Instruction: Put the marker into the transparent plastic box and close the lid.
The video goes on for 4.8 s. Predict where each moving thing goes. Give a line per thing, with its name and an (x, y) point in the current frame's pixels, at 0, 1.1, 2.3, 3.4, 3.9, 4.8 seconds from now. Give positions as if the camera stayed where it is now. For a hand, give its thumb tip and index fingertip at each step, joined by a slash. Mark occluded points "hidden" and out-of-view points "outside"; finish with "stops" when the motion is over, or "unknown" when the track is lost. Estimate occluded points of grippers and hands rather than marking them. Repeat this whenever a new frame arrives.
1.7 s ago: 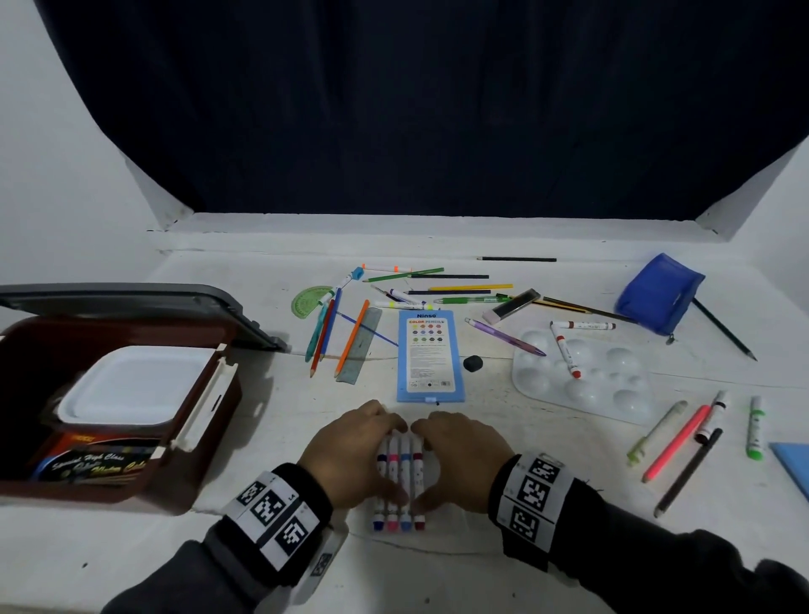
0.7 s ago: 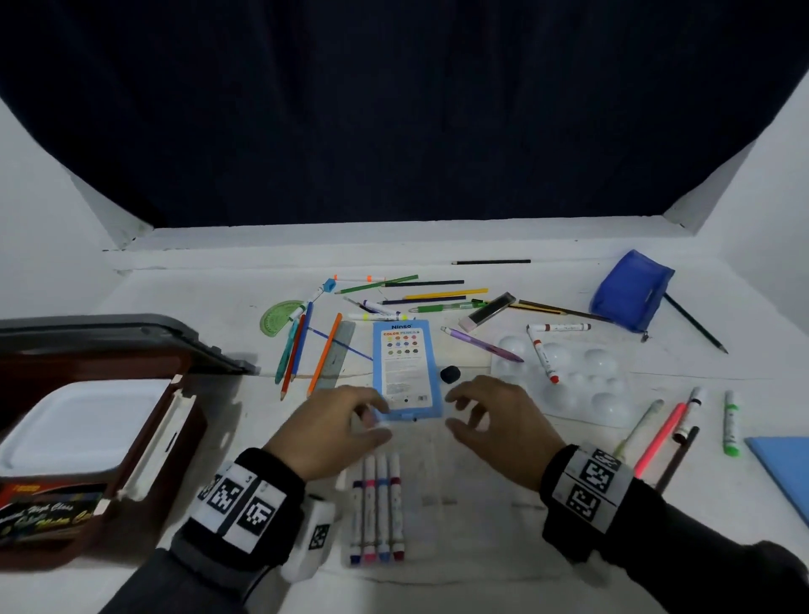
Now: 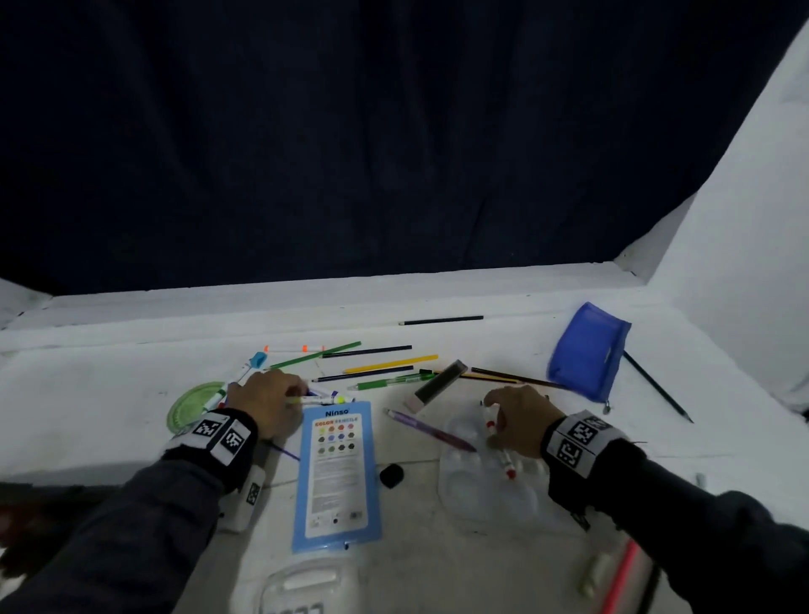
white marker with yellow ends: (319, 400) outside outside outside stops
white marker with red ends: (501, 449) outside outside outside stops
white marker with purple ends: (302, 401) (302, 401) (302, 401) (302, 401) (326, 393) (339, 496)
white marker with brown ends: (509, 427) (509, 427) (509, 427) (509, 427) (507, 405) (434, 541)
left hand: (295, 404)/(306, 400) outside/(281, 595) outside (329, 515)/(330, 487) (309, 388)/(328, 384) (344, 494)/(333, 427)
right hand: (485, 440)/(484, 403) outside/(354, 581) outside (399, 502)/(397, 475) (511, 403)/(494, 388) (439, 517)/(427, 465)

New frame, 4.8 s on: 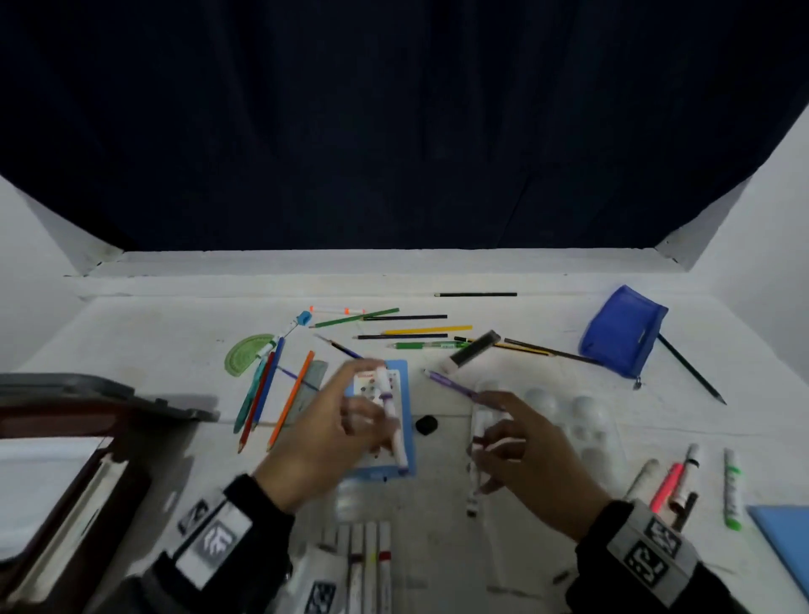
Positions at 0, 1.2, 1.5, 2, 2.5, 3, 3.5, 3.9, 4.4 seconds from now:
white marker with purple ends: (392, 418) (421, 588) (421, 590) (421, 585) hidden hidden hidden hidden (422, 601)
white marker with brown ends: (475, 462) (435, 597) (436, 593) (435, 586) hidden hidden hidden hidden (436, 596)
white marker with dark green ends: (281, 337) (281, 337) (281, 337) (281, 337) (287, 332) (294, 327) (301, 333) (324, 313) (369, 406)
white marker with orange ends: (336, 310) (336, 310) (336, 310) (336, 310) (336, 310) (327, 305) (370, 297) (407, 319) (472, 453)
left hand: (396, 418)/(388, 361) (431, 592)/(417, 510) outside/(413, 530) (422, 578)/(414, 521) (295, 330)/(297, 315) (287, 326)/(280, 329) (294, 336)/(288, 334) (318, 317)/(314, 318) (381, 405)/(384, 395)
right hand: (477, 448)/(469, 402) (407, 597)/(414, 532) (421, 600)/(423, 516) (417, 598)/(422, 515) (382, 330)/(385, 333) (338, 316)/(340, 317) (365, 297)/(360, 296) (399, 327)/(411, 335) (465, 433)/(467, 396)

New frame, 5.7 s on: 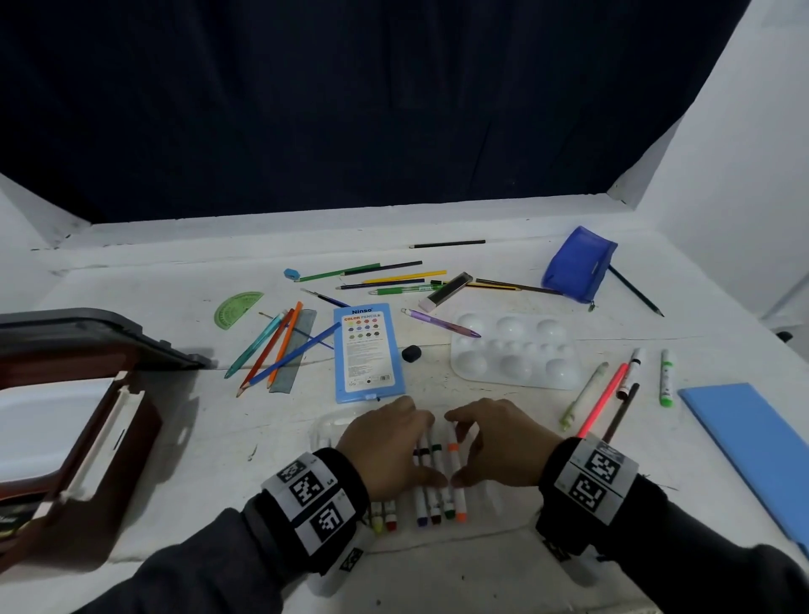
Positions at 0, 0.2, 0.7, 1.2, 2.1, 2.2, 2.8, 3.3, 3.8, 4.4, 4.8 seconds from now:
white marker with black ends: (629, 373) (629, 373) (629, 373) (629, 373) (648, 363) (642, 362) (636, 323) (530, 337) (434, 451) (469, 466) (466, 470)
white marker with light green ends: (666, 377) (666, 377) (666, 377) (666, 377) (676, 376) (669, 379) (654, 351) (594, 346) (497, 436) (482, 466) (480, 468)
left hand: (454, 476)/(433, 423) (450, 476)/(430, 433) (451, 479)/(426, 432) (450, 477)/(430, 426) (655, 367)/(639, 359) (645, 371)/(637, 366) (638, 332)/(628, 327) (537, 330)/(518, 285) (442, 446)/(423, 396) (485, 459)/(465, 398) (474, 471)/(455, 417)
right hand: (448, 481)/(445, 420) (447, 487)/(443, 420) (441, 488)/(438, 433) (449, 477)/(442, 424) (677, 362)/(670, 350) (676, 374)/(662, 358) (658, 351)/(655, 346) (597, 353)/(606, 346) (487, 418)/(487, 391) (476, 447)/(463, 404) (477, 483)/(463, 429)

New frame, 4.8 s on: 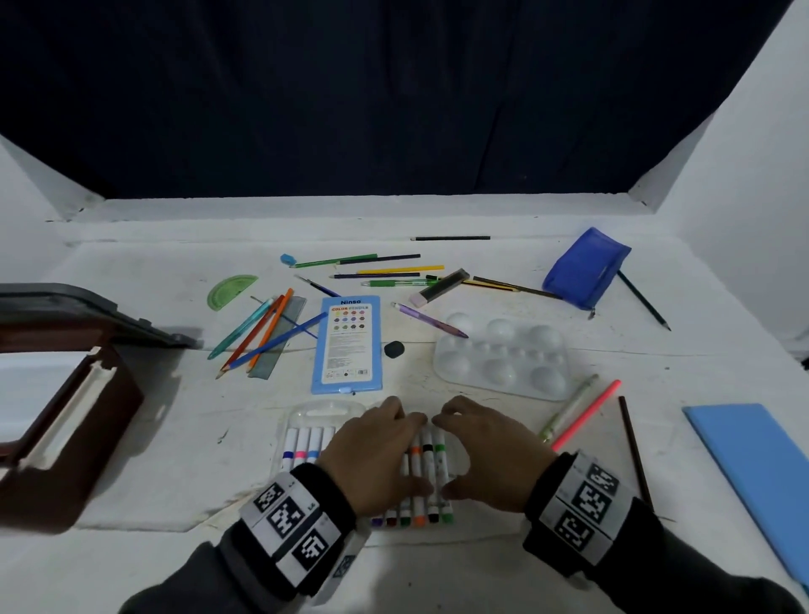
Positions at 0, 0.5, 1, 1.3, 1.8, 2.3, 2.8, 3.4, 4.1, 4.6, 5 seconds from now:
transparent plastic marker box: (369, 468) (369, 468) (369, 468) (362, 472) (354, 475) (322, 470) (333, 474) (339, 468) (338, 465) (331, 451) (300, 426)
white marker with yellow ends: (333, 479) (333, 479) (333, 479) (333, 479) (333, 479) (300, 457) hidden hidden hidden hidden hidden
white marker with red ends: (347, 482) (347, 482) (347, 482) (347, 482) (347, 482) (306, 462) hidden hidden hidden hidden hidden
white marker with purple ends: (377, 519) (377, 519) (377, 519) (377, 519) (377, 519) (330, 480) hidden hidden hidden hidden hidden
white marker with brown ends: (392, 515) (392, 515) (392, 515) (392, 515) (392, 515) (345, 482) hidden hidden hidden hidden hidden
white marker with dark green ends: (406, 504) (406, 504) (406, 504) (406, 504) (406, 504) (358, 487) hidden hidden hidden hidden hidden
white marker with orange ends: (418, 484) (418, 484) (418, 484) (418, 484) (418, 484) (370, 494) hidden hidden hidden hidden hidden
white marker with black ends: (430, 475) (430, 476) (427, 479) (427, 479) (427, 479) (382, 498) hidden hidden hidden hidden hidden
white marker with light green ends: (444, 475) (442, 476) (440, 479) (440, 479) (440, 479) (394, 503) hidden hidden hidden hidden hidden
left hand: (436, 477)/(426, 419) (435, 470)/(421, 425) (275, 469)/(257, 436) (275, 540)/(279, 497) (247, 497)/(253, 510) (268, 457)/(261, 413) (314, 543)/(335, 464) (324, 528)/(313, 459) (318, 526)/(318, 453) (293, 469)/(305, 434) (286, 445)/(286, 417)
right hand: (436, 490)/(431, 433) (432, 488)/(429, 436) (411, 459)/(406, 393) (387, 428)/(394, 394) (380, 422)/(387, 397) (377, 432)/(387, 413) (400, 439)/(396, 439) (367, 505)/(343, 418) (368, 492)/(344, 415) (361, 479)/(340, 425) (328, 436)/(324, 393)

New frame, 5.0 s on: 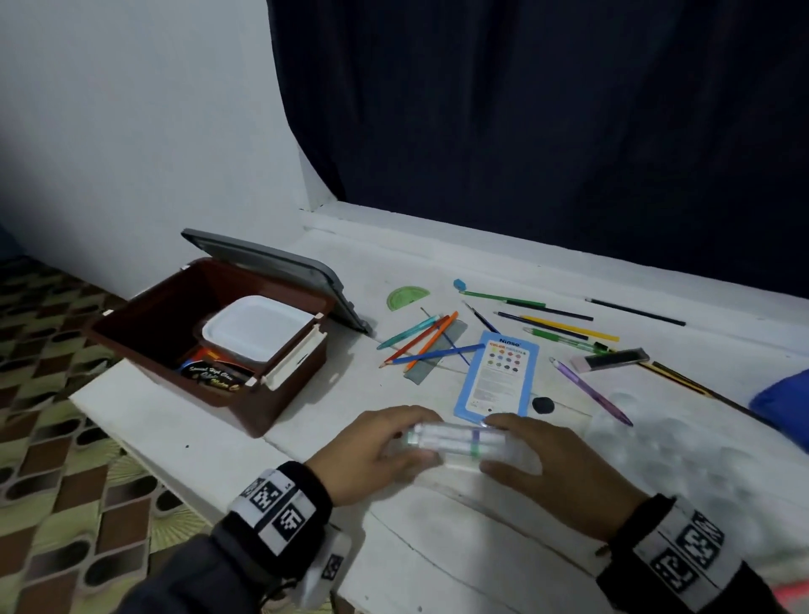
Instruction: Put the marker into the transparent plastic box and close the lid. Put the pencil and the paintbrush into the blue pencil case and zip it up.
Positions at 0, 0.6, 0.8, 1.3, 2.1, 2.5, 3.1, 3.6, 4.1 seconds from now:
transparent plastic marker box: (458, 443) (163, 294) (97, 260) (133, 287) (144, 302) (126, 294) (113, 292) hidden hidden
left hand: (440, 454)/(443, 429) (176, 286)/(188, 274) (102, 264)/(108, 248) (153, 320)/(167, 285) (165, 333)/(205, 316) (164, 327)/(192, 287) (188, 309)/(224, 279) (465, 433)/(489, 404) (719, 431)/(726, 408)
right hand: (479, 464)/(479, 422) (282, 296)/(290, 286) (225, 314)/(242, 298) (242, 355)/(252, 313) (239, 392)/(241, 342) (241, 381)/(255, 353) (253, 324)/(265, 295) (563, 486)/(565, 449) outside

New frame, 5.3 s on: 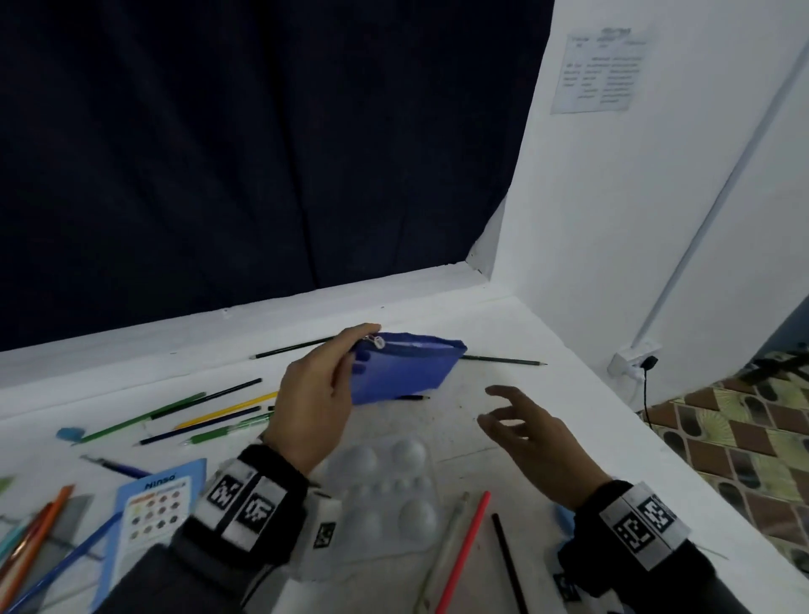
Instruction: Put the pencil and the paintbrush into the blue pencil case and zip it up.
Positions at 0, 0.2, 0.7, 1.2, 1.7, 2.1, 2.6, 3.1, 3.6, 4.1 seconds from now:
blue pencil case: (402, 365) (343, 458) outside outside outside outside outside outside outside outside
pale green mechanical pencil: (442, 552) (442, 552) (442, 552) (442, 552) (429, 588) (416, 542) (255, 613) outside outside outside
purple mechanical pencil: (264, 477) (264, 477) (264, 477) (264, 477) (264, 477) (264, 477) (264, 477) (264, 477) (240, 480) outside
left hand: (350, 351)/(377, 325) (262, 456)/(293, 430) outside outside outside outside outside outside outside outside
right hand: (480, 414)/(483, 391) (435, 454)/(447, 392) outside outside (452, 566)/(418, 576) (433, 537)/(409, 535) outside (255, 506)/(241, 506) (253, 492)/(249, 471) (26, 580)/outside

